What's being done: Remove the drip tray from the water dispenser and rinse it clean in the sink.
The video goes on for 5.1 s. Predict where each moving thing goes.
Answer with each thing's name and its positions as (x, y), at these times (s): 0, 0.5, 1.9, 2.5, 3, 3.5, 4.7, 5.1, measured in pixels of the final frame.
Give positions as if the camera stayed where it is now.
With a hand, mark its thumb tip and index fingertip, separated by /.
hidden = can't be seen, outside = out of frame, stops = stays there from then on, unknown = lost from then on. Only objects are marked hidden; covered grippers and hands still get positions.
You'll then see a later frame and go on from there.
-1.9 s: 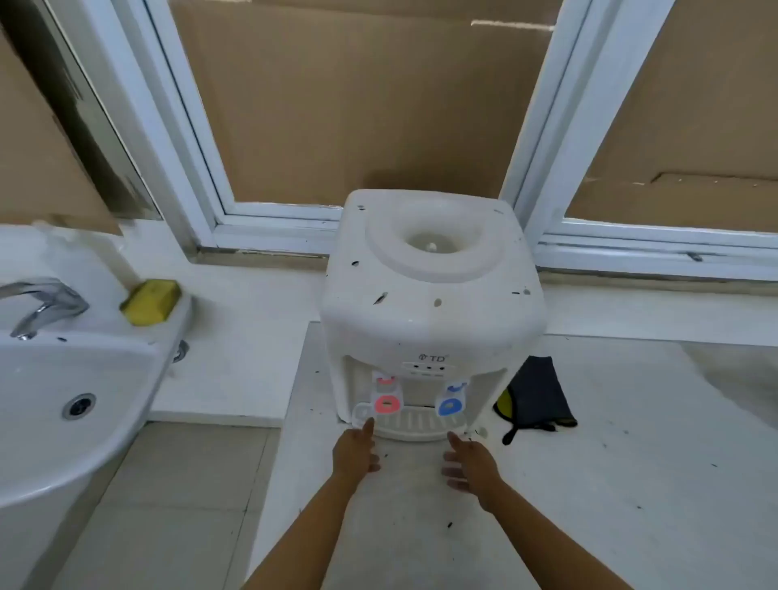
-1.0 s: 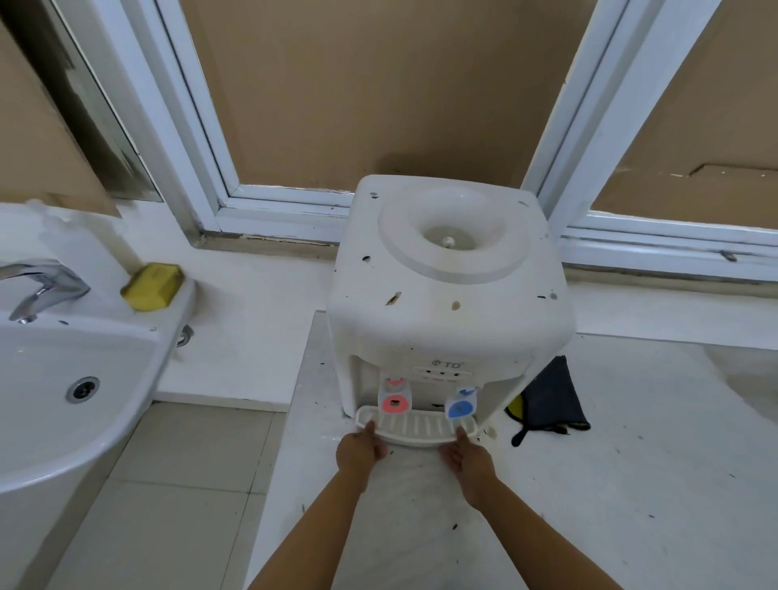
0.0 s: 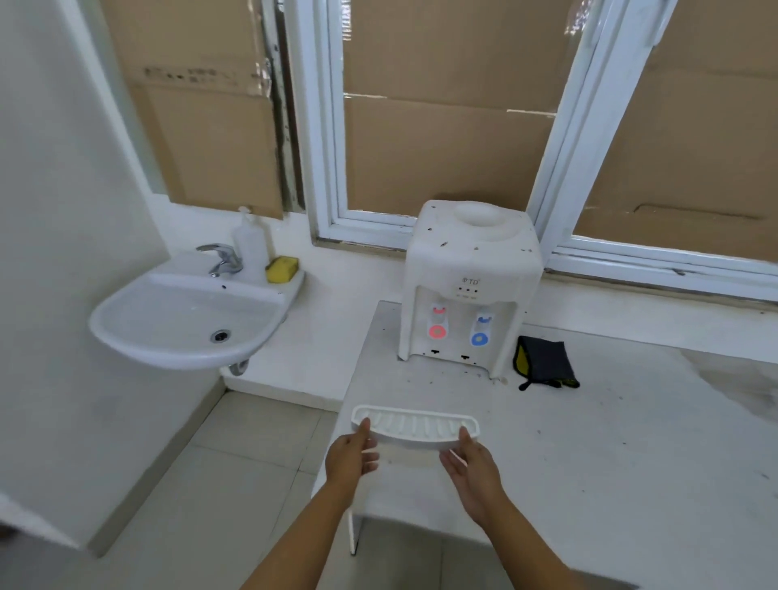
white slotted drip tray: (416, 426) (288, 442) (239, 305) (203, 286) (211, 280) (237, 300) (233, 298) (217, 291)
left hand: (368, 423)/(374, 442) (223, 450)/(238, 468) (170, 333)/(175, 337) (176, 318)/(183, 323) (199, 268)/(195, 253) (207, 251)/(214, 246) (184, 287)/(184, 294) (180, 286)/(186, 296)
right hand: (461, 432)/(452, 436) (339, 435)/(341, 437) (259, 300)/(264, 307) (211, 292)/(213, 284) (218, 284)/(219, 278) (259, 294)/(262, 297) (253, 294)/(257, 303) (240, 289)/(246, 295)

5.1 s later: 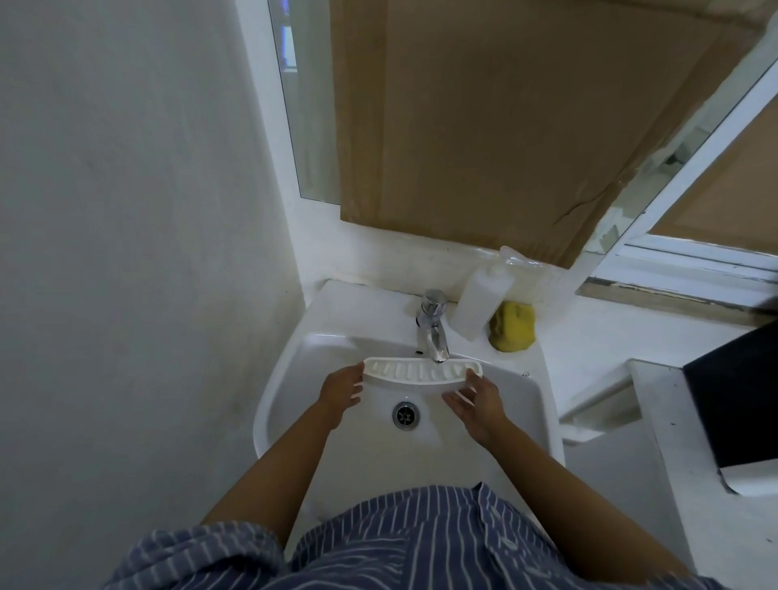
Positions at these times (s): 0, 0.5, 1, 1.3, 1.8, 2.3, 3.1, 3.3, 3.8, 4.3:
white slotted drip tray: (422, 371) (407, 378) (460, 406) (477, 400) (475, 391) (472, 383) (401, 377) (420, 386) (468, 388) (442, 373)
left hand: (362, 365)/(362, 371) (353, 389)/(351, 388) (405, 430)/(400, 438) (398, 428)/(401, 438) (416, 393)/(421, 405) (412, 370)/(411, 376) (340, 376)/(339, 381) (362, 375)/(359, 383) (400, 367)/(407, 381) (379, 358)/(385, 371)
right hand: (466, 374)/(461, 372) (456, 374)/(453, 377) (507, 382)/(511, 369) (494, 403)/(483, 380) (527, 394)/(530, 378) (528, 387)/(532, 376) (453, 372)/(454, 365) (474, 381)/(473, 382) (529, 385)/(522, 395) (501, 376)/(500, 389)

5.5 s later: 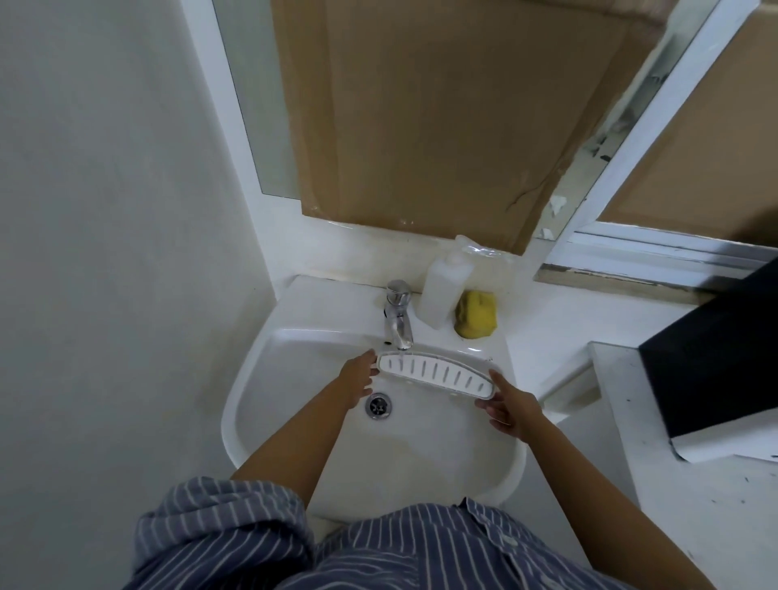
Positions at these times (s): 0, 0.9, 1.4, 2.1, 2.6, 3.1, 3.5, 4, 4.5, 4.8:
white slotted drip tray: (435, 373) (398, 379) (429, 379) (448, 385) (447, 387) (441, 394) (437, 380) (448, 387) (448, 400) (472, 415)
left hand: (374, 351)/(379, 363) (340, 377)/(343, 391) (389, 391)/(383, 401) (393, 303)/(387, 263) (381, 333)/(388, 298) (375, 348)/(387, 306) (379, 347)/(386, 307) (397, 345)/(386, 305) (405, 343)/(386, 303) (393, 353)/(368, 321)
right hand: (492, 372)/(484, 398) (450, 373)/(451, 376) (469, 357)/(474, 354) (443, 379)/(443, 356) (446, 372)/(447, 350) (438, 379)/(437, 357) (437, 384)/(430, 362) (443, 394)/(433, 372) (458, 394)/(446, 375) (478, 387)/(471, 369)

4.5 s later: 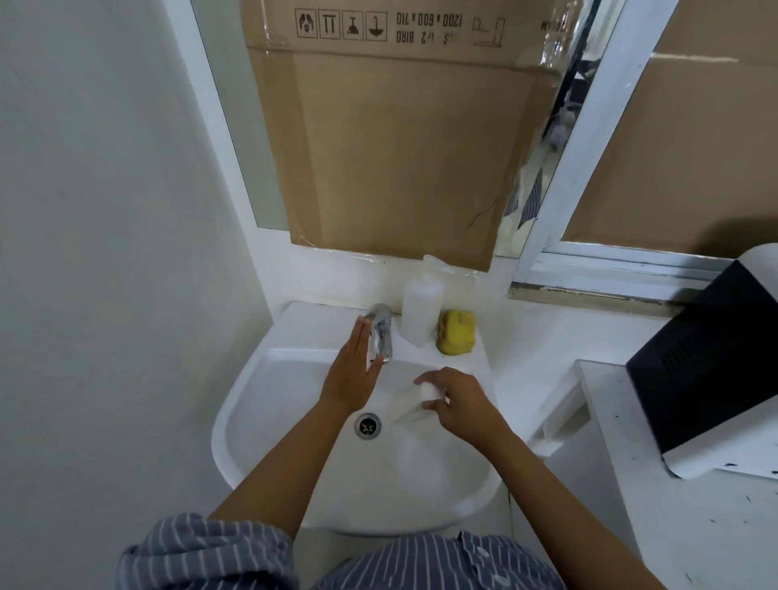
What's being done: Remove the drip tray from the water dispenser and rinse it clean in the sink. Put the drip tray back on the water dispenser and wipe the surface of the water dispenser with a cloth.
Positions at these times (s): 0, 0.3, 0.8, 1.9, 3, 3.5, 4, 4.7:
white slotted drip tray: (413, 400) (433, 412) (431, 471) outside outside outside outside outside
left hand: (381, 353)/(364, 317) (369, 363)/(348, 335) (349, 432)/(344, 423) outside (756, 589)/(727, 567) outside/(712, 568) outside outside
right hand: (430, 400)/(418, 382) (446, 391)/(439, 374) (441, 457)/(433, 433) outside outside outside outside outside

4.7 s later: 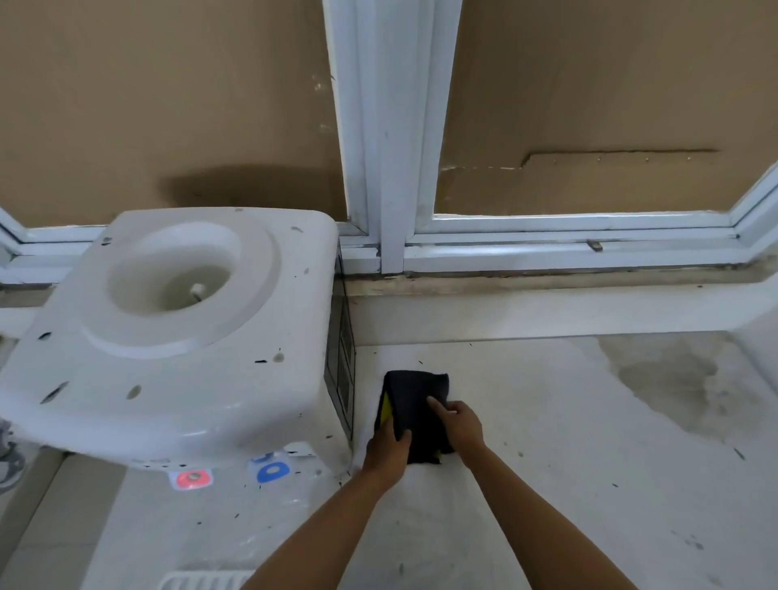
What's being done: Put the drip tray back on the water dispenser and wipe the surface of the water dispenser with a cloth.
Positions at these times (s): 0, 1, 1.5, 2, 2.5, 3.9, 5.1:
black and yellow cloth: (415, 414) (364, 556) (271, 518) (234, 486) (268, 479) (283, 470) (280, 470)
left hand: (408, 427)/(395, 411) (314, 510)/(354, 553) (115, 480)/(141, 474) (103, 453)/(150, 431) stops
right hand: (428, 397)/(438, 415) (394, 508)/(381, 493) (295, 500)/(294, 495) (257, 462)/(265, 459) (290, 466)/(296, 459) (290, 474)/(309, 476) (284, 477)/(307, 468)

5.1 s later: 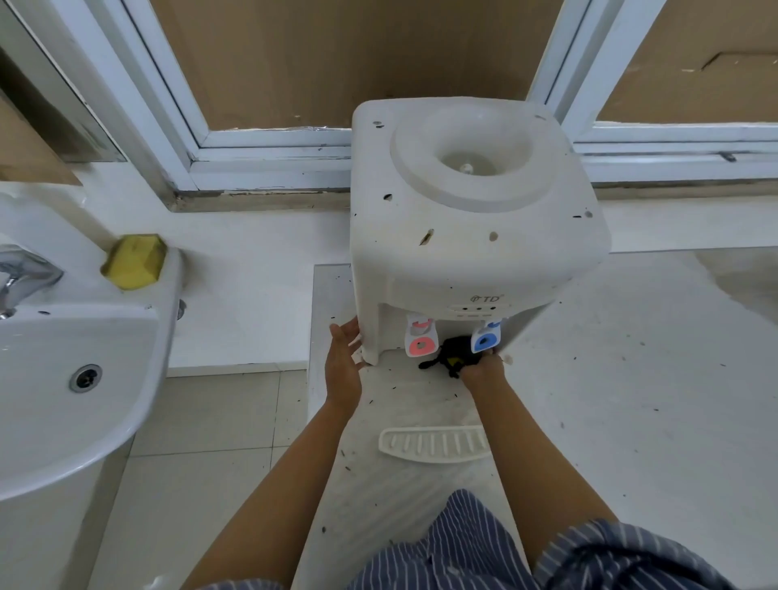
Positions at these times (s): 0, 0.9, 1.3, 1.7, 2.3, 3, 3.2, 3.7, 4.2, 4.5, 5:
black and yellow cloth: (456, 354) (380, 374) (425, 363) (463, 354) (420, 365) (412, 406) (442, 426) (546, 430) (656, 383) (644, 374) (595, 346)
left hand: (335, 327)/(361, 320) (334, 326)/(359, 319) (337, 329)/(360, 320) (337, 329)/(360, 319) (335, 329)/(359, 319) (346, 349)/(361, 353) (389, 374)/(398, 385) (551, 403)/(539, 400) (644, 357)/(623, 348) (653, 357)/(615, 358) (572, 323)/(569, 315)
right hand: (465, 358)/(474, 353) (391, 351)/(386, 358) (438, 364)/(433, 358) (466, 363)/(470, 359) (436, 351)/(430, 342) (421, 377)/(408, 368) (442, 389)/(430, 390) (567, 401)/(558, 408) (672, 348)/(659, 350) (662, 340)/(641, 340) (618, 330)/(608, 322)

